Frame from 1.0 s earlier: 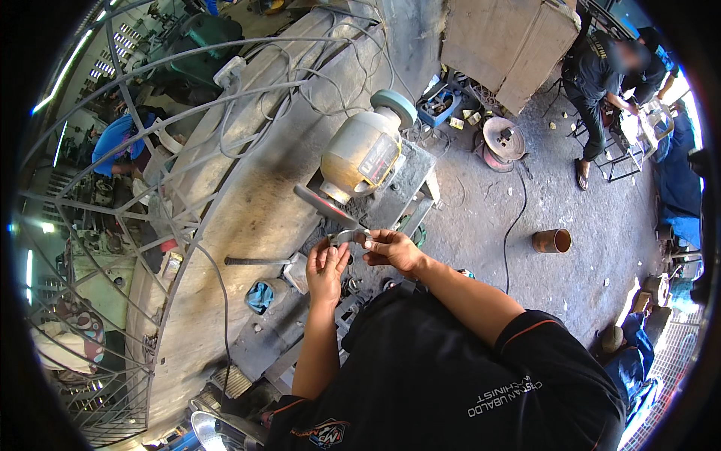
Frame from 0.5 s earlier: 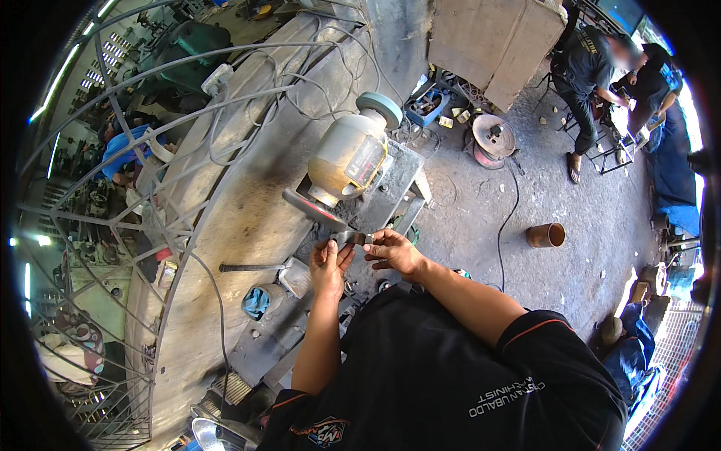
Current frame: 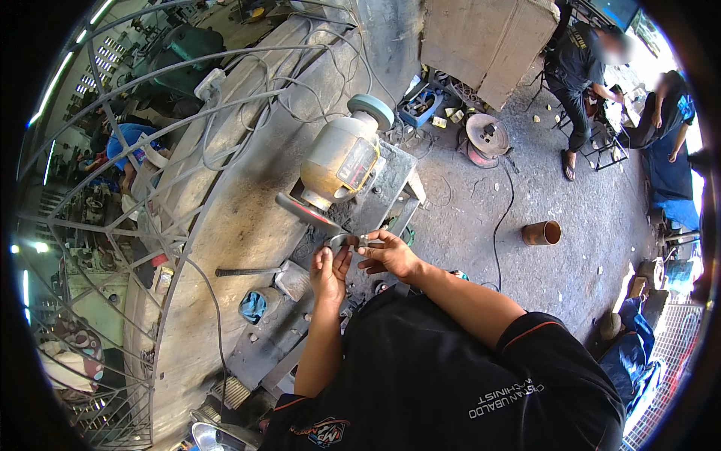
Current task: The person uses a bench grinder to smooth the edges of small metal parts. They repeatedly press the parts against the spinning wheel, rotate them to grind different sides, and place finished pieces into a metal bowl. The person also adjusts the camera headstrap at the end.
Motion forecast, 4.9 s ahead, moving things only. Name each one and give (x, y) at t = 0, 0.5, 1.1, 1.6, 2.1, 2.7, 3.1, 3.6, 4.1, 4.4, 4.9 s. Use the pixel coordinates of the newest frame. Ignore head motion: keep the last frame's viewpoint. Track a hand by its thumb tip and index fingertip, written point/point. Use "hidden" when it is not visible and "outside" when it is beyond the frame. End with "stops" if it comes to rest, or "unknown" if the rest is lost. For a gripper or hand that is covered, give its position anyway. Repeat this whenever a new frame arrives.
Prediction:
small curved metal part: (345, 240) (321, 244) (325, 242) (339, 241) (357, 243) (277, 333) outside hidden hidden hidden hidden
left hand: (324, 248)/(327, 244) (313, 257)/(301, 252) (324, 251)/(307, 251) (322, 245)/(318, 243) (340, 246)/(338, 246) (287, 332)/(284, 329) outside outside (466, 415)/(456, 422) (486, 400)/(478, 406) (526, 342)/(519, 349)
right hand: (361, 249)/(365, 242) (337, 245)/(331, 244) (339, 241)/(331, 245) (354, 249)/(353, 243) (372, 256)/(377, 249) (384, 210)/(384, 178) (371, 214)/(370, 179) (373, 220)/(369, 184) (346, 179)/(349, 164) (354, 199)/(357, 178) (476, 350)/(476, 338)

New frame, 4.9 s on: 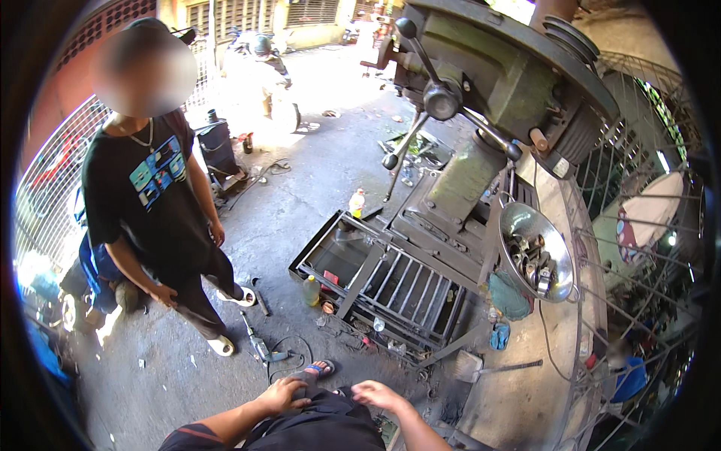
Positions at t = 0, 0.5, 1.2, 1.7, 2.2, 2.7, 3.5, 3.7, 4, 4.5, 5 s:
black waist pouch with strap: hidden hidden hidden hidden hidden hidden hidden hidden (290, 354) (274, 301) (201, 201)
left hand: (308, 402)/(303, 387) (264, 449)/(260, 437) (212, 410)/(207, 394) (232, 379)/(230, 377) (254, 353)/(250, 351) (229, 331)/(233, 332) (309, 337)/(325, 342) (305, 348)/(328, 345) (295, 330)/(318, 343) (244, 294)/(267, 289) (181, 204)/(199, 199)
right hand: (357, 390)/(352, 395) (293, 428)/(294, 423) (258, 407)/(265, 391) (240, 369)/(246, 364) (259, 344)/(264, 339) (217, 294)/(235, 311) (150, 315)/(164, 331) (129, 315)/(152, 328) (98, 316)/(120, 328) (104, 348)/(121, 349) (51, 314)/(51, 308)

